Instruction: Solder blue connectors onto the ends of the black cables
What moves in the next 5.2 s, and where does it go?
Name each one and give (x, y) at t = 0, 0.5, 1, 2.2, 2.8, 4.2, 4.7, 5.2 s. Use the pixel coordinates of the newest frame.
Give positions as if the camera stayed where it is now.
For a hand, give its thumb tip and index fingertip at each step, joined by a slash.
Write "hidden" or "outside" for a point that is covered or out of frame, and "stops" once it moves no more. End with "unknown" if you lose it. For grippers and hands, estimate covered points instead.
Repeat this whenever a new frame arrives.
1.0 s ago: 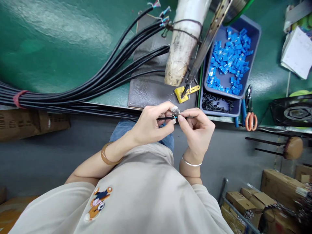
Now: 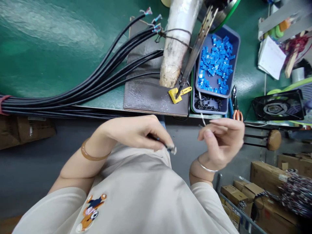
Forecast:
black cable: (160, 140) (152, 109) (157, 110) (161, 110) (162, 105) (161, 101) stops
blue connector: hidden hidden hidden (179, 109) (179, 100) (179, 98) stops
thin silver solder wire: (203, 120) (215, 75) (224, 57) (185, 97) (179, 108) (179, 105) stops
left hand: (164, 152)/(176, 159) (167, 111)/(165, 108) (172, 112)/(168, 113) (173, 112)/(169, 114) (174, 106)/(171, 110) (173, 102)/(171, 106) stops
right hand: (206, 130)/(214, 118) (220, 82)/(223, 85) (233, 78)/(232, 81) (185, 113)/(186, 114) (179, 112)/(181, 115) (180, 108)/(182, 112) stops

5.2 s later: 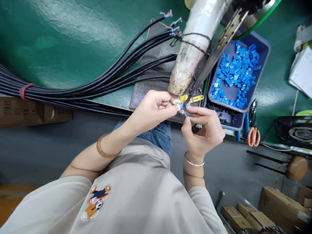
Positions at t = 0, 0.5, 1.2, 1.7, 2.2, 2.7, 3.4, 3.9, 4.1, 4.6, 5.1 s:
black cable: (166, 106) (166, 110) (165, 113) (166, 113) (165, 112) (165, 112) (166, 108) (166, 108) (166, 107) (167, 106) (165, 113)
blue connector: (187, 106) (184, 113) (183, 115) (184, 114) (186, 110) (186, 110) (186, 109) (186, 109) (186, 108) (188, 107) (188, 111)
left hand: (180, 110)/(177, 114) (179, 114)/(175, 116) (181, 117)/(177, 119) (180, 117)/(177, 119) (179, 113)/(179, 113) (180, 113)/(180, 112) (181, 112)/(179, 114) (181, 112)/(179, 114) (183, 112)/(177, 114) (183, 111)/(179, 113) (177, 116)/(176, 111)
right hand: (186, 118)/(188, 123) (191, 119)/(193, 122) (186, 118)/(187, 117) (187, 117)/(187, 120) (186, 118)/(188, 119) (187, 117)/(187, 119) (187, 116)/(186, 119) (186, 118)/(187, 120) (187, 117)/(186, 119) (186, 117)/(186, 118) (189, 118)/(188, 120)

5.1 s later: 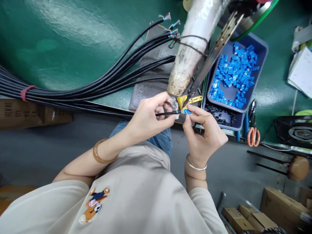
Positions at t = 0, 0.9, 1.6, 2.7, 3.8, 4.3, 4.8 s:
black cable: (165, 114) (165, 125) (161, 123) (161, 121) (160, 123) (160, 120) (164, 110)
blue connector: (187, 111) (188, 124) (186, 123) (184, 120) (182, 118) (181, 117) (186, 107)
thin silver solder wire: (186, 112) hidden (181, 124) (190, 111) hidden (189, 128) (185, 112)
left hand: (176, 117)/(175, 112) (173, 126)/(179, 122) (174, 126)/(174, 130) (178, 127)/(169, 128) (174, 125)/(170, 127) (174, 120)/(167, 125) (176, 110)/(172, 116)
right hand: (188, 118)/(187, 120) (190, 126)/(194, 128) (188, 120)/(193, 125) (177, 125)/(176, 128) (179, 127)/(179, 124) (203, 128)/(210, 124) (186, 118)/(187, 119)

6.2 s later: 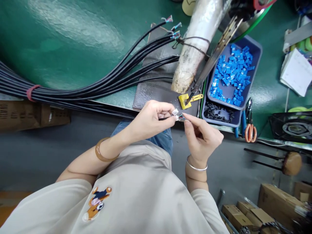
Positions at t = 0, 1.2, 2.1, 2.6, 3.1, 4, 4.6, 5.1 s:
black cable: (165, 118) (166, 117) (168, 120) (169, 121) (165, 118) (167, 111) stops
blue connector: (182, 118) (187, 112) (189, 117) (185, 120) (185, 113) (189, 106) stops
thin silver solder wire: hidden (188, 119) hidden hidden (183, 115) (187, 109) stops
left hand: (177, 120)/(173, 124) (177, 119)/(175, 121) (178, 122)/(179, 121) (177, 127)/(172, 126) (179, 119)/(177, 122) (182, 108)/(181, 110) stops
right hand: (184, 122)/(182, 115) (193, 121)/(190, 121) (184, 120)/(181, 126) (185, 126)/(185, 125) (185, 122)/(187, 121) (189, 114)/(190, 115) (187, 116)/(188, 115) (187, 116)/(189, 116)

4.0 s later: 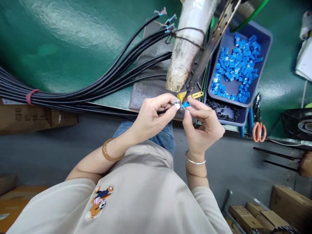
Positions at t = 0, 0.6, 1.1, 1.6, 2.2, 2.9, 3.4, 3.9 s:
black cable: (163, 111) (162, 112) (163, 112) (164, 111) (165, 110) (164, 111) (166, 112) (165, 117)
blue connector: (186, 105) (184, 106) (184, 106) (184, 104) (185, 103) (185, 105) (186, 107) (187, 112)
left hand: (179, 107)/(178, 110) (179, 107)/(178, 111) (178, 108)/(177, 111) (178, 108)/(176, 113) (179, 107)/(178, 110) (178, 107)/(177, 111) (180, 111)/(179, 115) (176, 119)/(179, 120)
right hand: (186, 114)/(187, 114) (185, 115)/(185, 115) (184, 116)/(186, 116) (184, 114)/(185, 115) (185, 112)/(185, 111) (186, 115)/(187, 115) (186, 116)/(189, 117) (180, 121)/(180, 120)

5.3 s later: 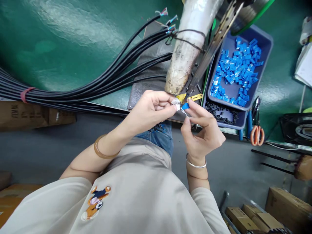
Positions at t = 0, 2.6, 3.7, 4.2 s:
thin silver solder wire: (184, 112) (235, 58) (203, 98) (189, 115)
black cable: (150, 77) (142, 121) (159, 119) (155, 115)
left hand: (181, 109)/(177, 113) (161, 125)/(157, 122) (174, 121)/(169, 124) (170, 119)/(165, 120)

